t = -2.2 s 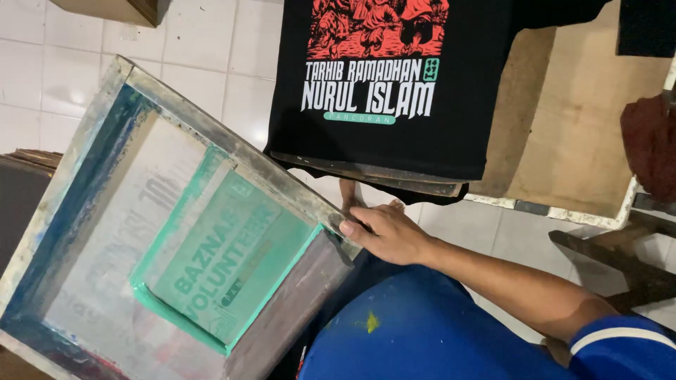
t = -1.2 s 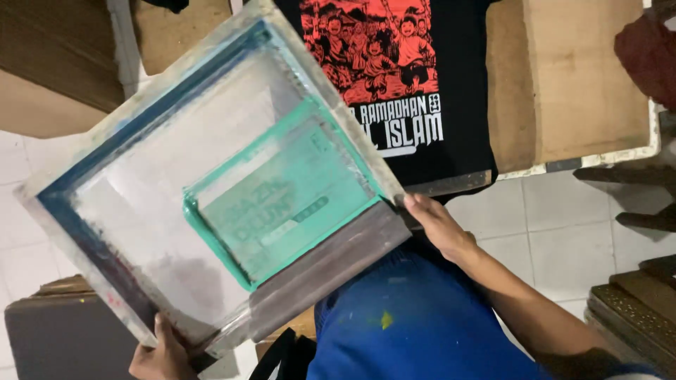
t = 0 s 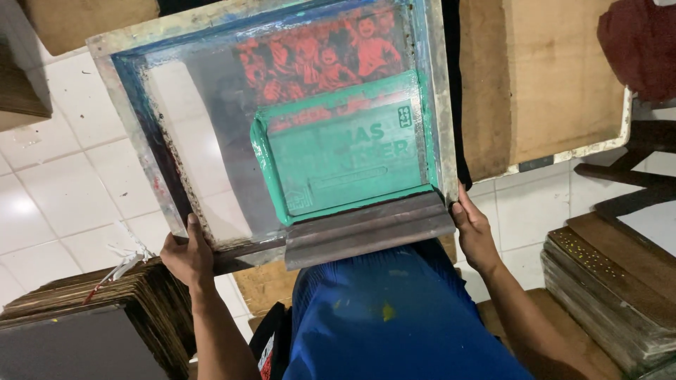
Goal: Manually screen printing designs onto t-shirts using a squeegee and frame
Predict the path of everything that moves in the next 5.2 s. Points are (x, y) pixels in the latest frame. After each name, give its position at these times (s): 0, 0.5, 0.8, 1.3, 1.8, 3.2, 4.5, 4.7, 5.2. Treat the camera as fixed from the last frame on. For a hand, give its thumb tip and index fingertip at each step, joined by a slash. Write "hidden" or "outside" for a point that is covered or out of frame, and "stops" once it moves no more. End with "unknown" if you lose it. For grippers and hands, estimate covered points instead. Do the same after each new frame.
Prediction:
left hand: (189, 215)/(196, 244) (191, 213)/(195, 245) (194, 215)/(196, 241) (190, 215)/(197, 241) (196, 215)/(193, 233) (181, 216)/(189, 228) (181, 217)/(188, 227) (170, 232)/(161, 236) (263, 247)/(259, 251)
right hand: (457, 203)/(458, 179) (458, 205)/(458, 181) (455, 203)/(457, 179) (453, 202)/(455, 178) (460, 190)/(459, 175) (454, 144)/(446, 142) (455, 143)/(445, 149) (453, 141)/(446, 136) (453, 143)/(444, 140)

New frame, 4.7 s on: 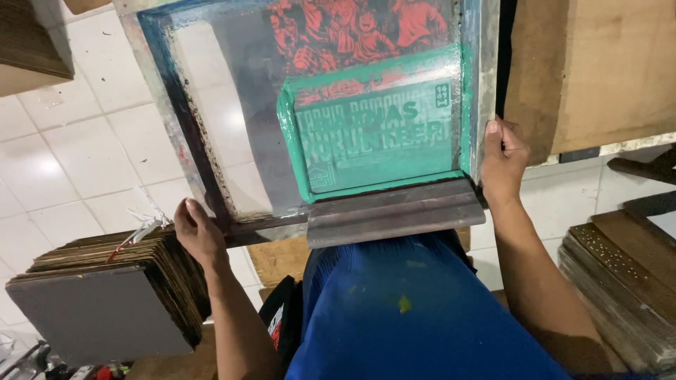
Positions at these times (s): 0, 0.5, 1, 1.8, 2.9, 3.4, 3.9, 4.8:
left hand: (193, 202)/(183, 205) (283, 224)/(278, 227) (270, 222)/(283, 234) (270, 227)/(277, 245) (271, 224)/(279, 230) (269, 216)/(282, 232) (271, 222)/(273, 251) (273, 224)/(276, 246)
right hand: (493, 126)/(486, 120) (493, 128)/(483, 125) (494, 132)/(484, 130) (491, 129)/(481, 129) (494, 129)/(483, 133) (496, 129)/(485, 136) (494, 125)/(484, 139) (495, 124)/(491, 150)

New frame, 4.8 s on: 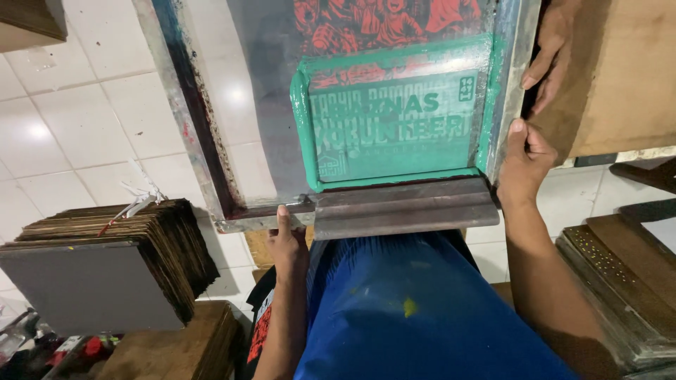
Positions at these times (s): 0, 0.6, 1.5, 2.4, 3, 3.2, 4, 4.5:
screen printing frame: (339, 91) (328, 90) (325, 91) (335, 91) (330, 91) (329, 90) (329, 90) (344, 82)
gray-brown squeegee: (406, 207) (406, 207) (406, 207) (406, 207) (406, 207) (406, 207) (405, 209) (417, 173)
left hand: (280, 210)/(282, 233) (288, 208)/(292, 221) (300, 209)/(293, 210) (300, 214)/(297, 207) (306, 212)/(294, 210) stops
right hand: (520, 121)/(512, 147) (521, 122)/(509, 128) (518, 123)/(508, 122) (519, 125)/(506, 132) (516, 123)/(510, 121) (517, 123)/(509, 121) (404, 228)/(407, 199) (400, 186)/(408, 178)

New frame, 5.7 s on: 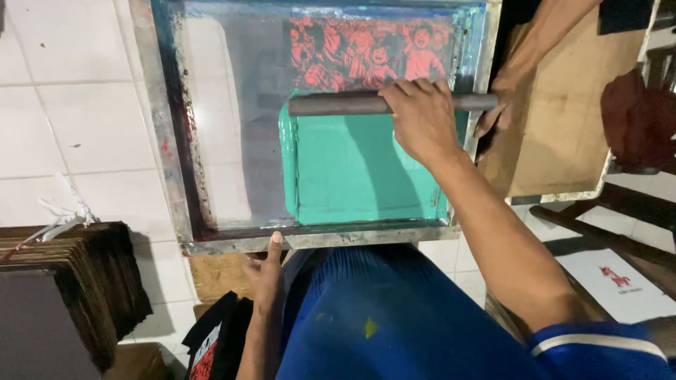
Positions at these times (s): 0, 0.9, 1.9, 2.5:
gray-brown squeegee: (393, 103) (400, 111) (382, 228) (383, 232)
left hand: (282, 231)/(261, 230) (285, 231)/(264, 229) (255, 241)/(216, 253) (192, 186)/(186, 211)
right hand: (392, 117)/(384, 106) (393, 126)/(384, 111) (383, 257)/(381, 232) (478, 218)/(464, 238)

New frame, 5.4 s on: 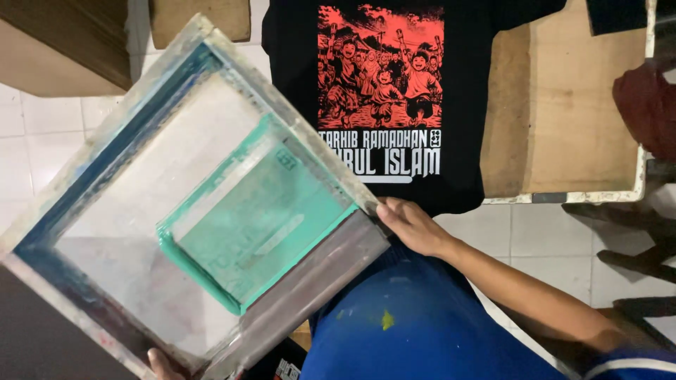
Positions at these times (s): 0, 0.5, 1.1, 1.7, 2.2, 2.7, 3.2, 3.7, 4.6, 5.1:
screen printing frame: (190, 220) (330, 121) (341, 128) (343, 127) (346, 127) (344, 129) (344, 128) (343, 129) (342, 128) (347, 135)
right hand: (381, 208)/(383, 219) (479, 207)/(473, 197) (482, 228)/(480, 211) (478, 225)/(480, 206) (477, 222)/(480, 204) (476, 225)/(480, 207) (476, 225)/(479, 208) (475, 222)/(478, 205) (477, 225)/(480, 208) (471, 220)/(476, 203)

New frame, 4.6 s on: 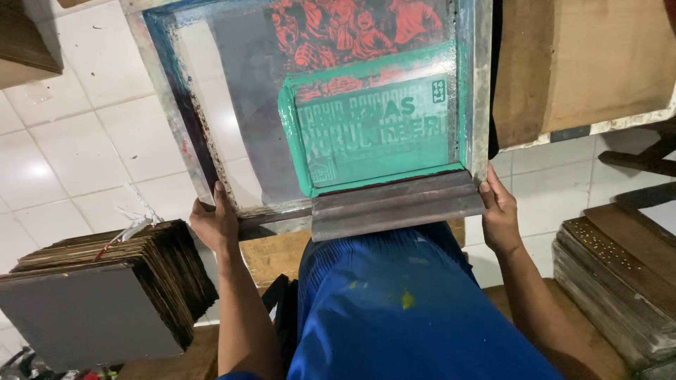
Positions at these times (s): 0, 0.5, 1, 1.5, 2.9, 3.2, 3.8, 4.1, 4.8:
left hand: (219, 184)/(220, 210) (227, 224)/(200, 242) (279, 210)/(305, 226) (284, 216)/(297, 205) (274, 208)/(322, 218) (272, 207)/(324, 214) (279, 212)/(322, 214) (285, 217)/(316, 236) (296, 220)/(288, 239)
right hand: (486, 184)/(489, 163) (481, 183)/(484, 162) (499, 112)/(501, 92) (486, 97)/(487, 77) stops

